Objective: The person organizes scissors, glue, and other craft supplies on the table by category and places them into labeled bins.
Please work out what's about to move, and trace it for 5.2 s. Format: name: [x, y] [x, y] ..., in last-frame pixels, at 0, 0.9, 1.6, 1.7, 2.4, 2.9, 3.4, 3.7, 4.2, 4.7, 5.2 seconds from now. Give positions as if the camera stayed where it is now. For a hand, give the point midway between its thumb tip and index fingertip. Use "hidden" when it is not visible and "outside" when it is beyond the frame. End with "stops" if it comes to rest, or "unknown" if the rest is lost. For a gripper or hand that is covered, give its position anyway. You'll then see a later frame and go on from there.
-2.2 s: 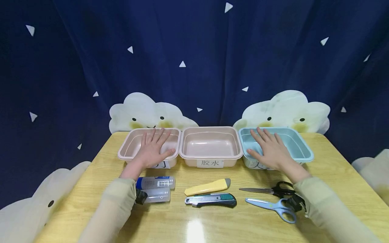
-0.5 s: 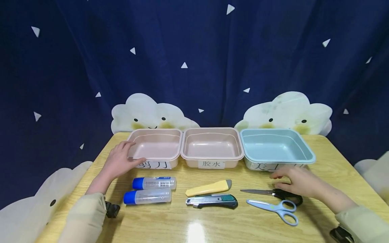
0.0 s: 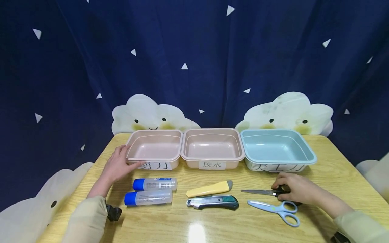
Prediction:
black-handled scissors: [274, 193] [257, 183] [232, 175] [229, 172] [211, 154] [202, 149] [186, 146] [179, 145] [165, 144] [157, 143] [159, 147]
right hand: [275, 193] [260, 184] [236, 175] [234, 172] [215, 155] [205, 150] [189, 148] [184, 147] [169, 145] [160, 145] [163, 149]

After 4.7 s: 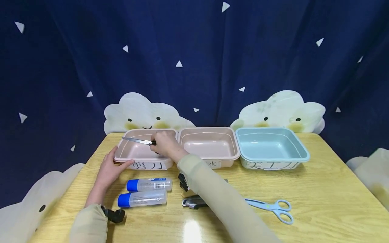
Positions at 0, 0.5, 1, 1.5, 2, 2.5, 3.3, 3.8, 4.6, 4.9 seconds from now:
black-handled scissors: [151, 143] [153, 147] [155, 150] [154, 155] stops
right hand: [154, 145] [157, 148] [160, 152] [158, 148] [158, 144] [168, 147] [189, 159] [213, 168] [249, 193] [263, 206]

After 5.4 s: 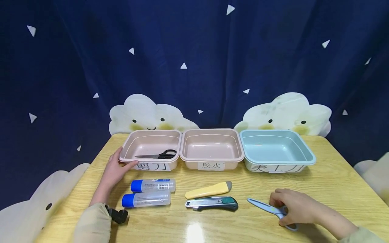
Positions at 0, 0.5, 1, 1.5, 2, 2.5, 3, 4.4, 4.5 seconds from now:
light blue scissors: [277, 211] [275, 209] [264, 194] [248, 181] [233, 170] [215, 159] [198, 153] [168, 146] [166, 146]
right hand: [277, 215] [277, 209] [265, 194] [248, 180] [234, 170] [216, 159] [198, 153] [171, 149] [169, 149]

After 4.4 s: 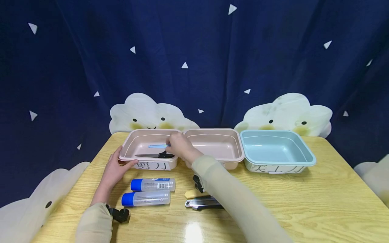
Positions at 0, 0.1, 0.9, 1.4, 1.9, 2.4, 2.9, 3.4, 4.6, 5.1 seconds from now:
light blue scissors: [168, 146] [166, 145] [160, 157] stops
clear glue bottle with blue cap and label: [153, 184] [153, 184] [153, 184] [153, 184] [153, 184] [153, 184] [153, 186] [154, 185] [170, 173] [183, 158]
right hand: [171, 149] [170, 149] [165, 152] [163, 152] [159, 165] [160, 180] [161, 184] [163, 185] [180, 169] [192, 157]

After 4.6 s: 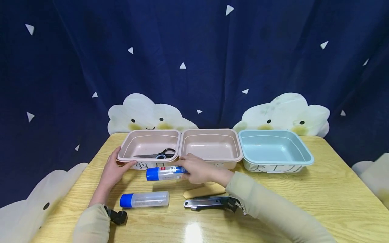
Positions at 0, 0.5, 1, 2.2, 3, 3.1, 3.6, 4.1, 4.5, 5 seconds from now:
clear glue bottle with blue cap and label: [168, 173] [181, 158] [191, 150] [208, 146] stops
right hand: [179, 170] [191, 157] [200, 149] [215, 147] [215, 146] [215, 145] [204, 143] [184, 154] [168, 172] [157, 190]

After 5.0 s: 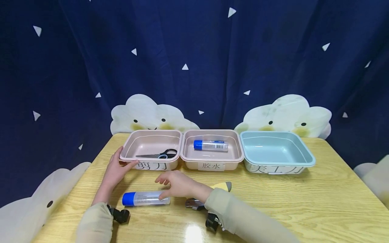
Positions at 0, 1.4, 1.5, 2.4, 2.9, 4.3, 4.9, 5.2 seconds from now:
clear glue bottle with blue cap: [146, 198] [157, 189] [159, 186] [189, 155] [202, 147] [207, 154] stops
right hand: [158, 190] [167, 187] [170, 184] [198, 154] [210, 147] [215, 154] [218, 151] [225, 143]

